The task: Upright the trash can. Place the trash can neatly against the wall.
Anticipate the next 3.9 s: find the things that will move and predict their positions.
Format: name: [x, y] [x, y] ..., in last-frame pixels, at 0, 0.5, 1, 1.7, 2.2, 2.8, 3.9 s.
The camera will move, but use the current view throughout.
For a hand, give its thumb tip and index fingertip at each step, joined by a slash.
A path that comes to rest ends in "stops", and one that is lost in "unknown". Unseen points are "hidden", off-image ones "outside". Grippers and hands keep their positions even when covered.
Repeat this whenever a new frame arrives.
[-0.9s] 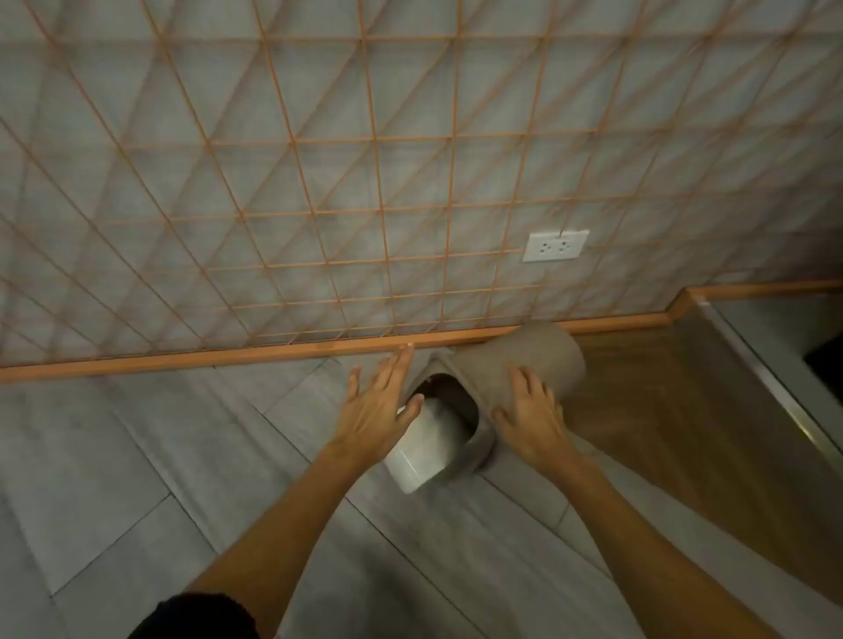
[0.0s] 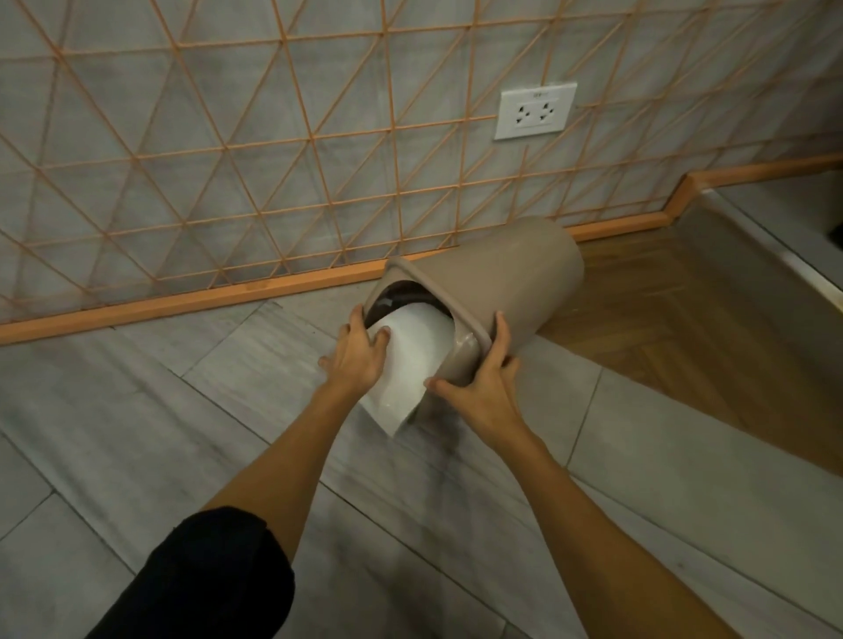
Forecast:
taupe trash can with white swing lid: [468, 314] [455, 312] [444, 293] [454, 276] [448, 274] [429, 281] [394, 235]
left hand: [386, 324]/[358, 306] [387, 294]/[361, 282] [381, 211]/[355, 219] [412, 154]/[394, 188] [371, 195]/[364, 213] [412, 289]/[344, 235] [366, 237]/[323, 200]
right hand: [428, 384]/[501, 313] [450, 322]/[514, 257] [482, 214]/[520, 220] [558, 181]/[528, 227] [517, 164]/[515, 192] [479, 293]/[507, 181] [437, 229]/[451, 191]

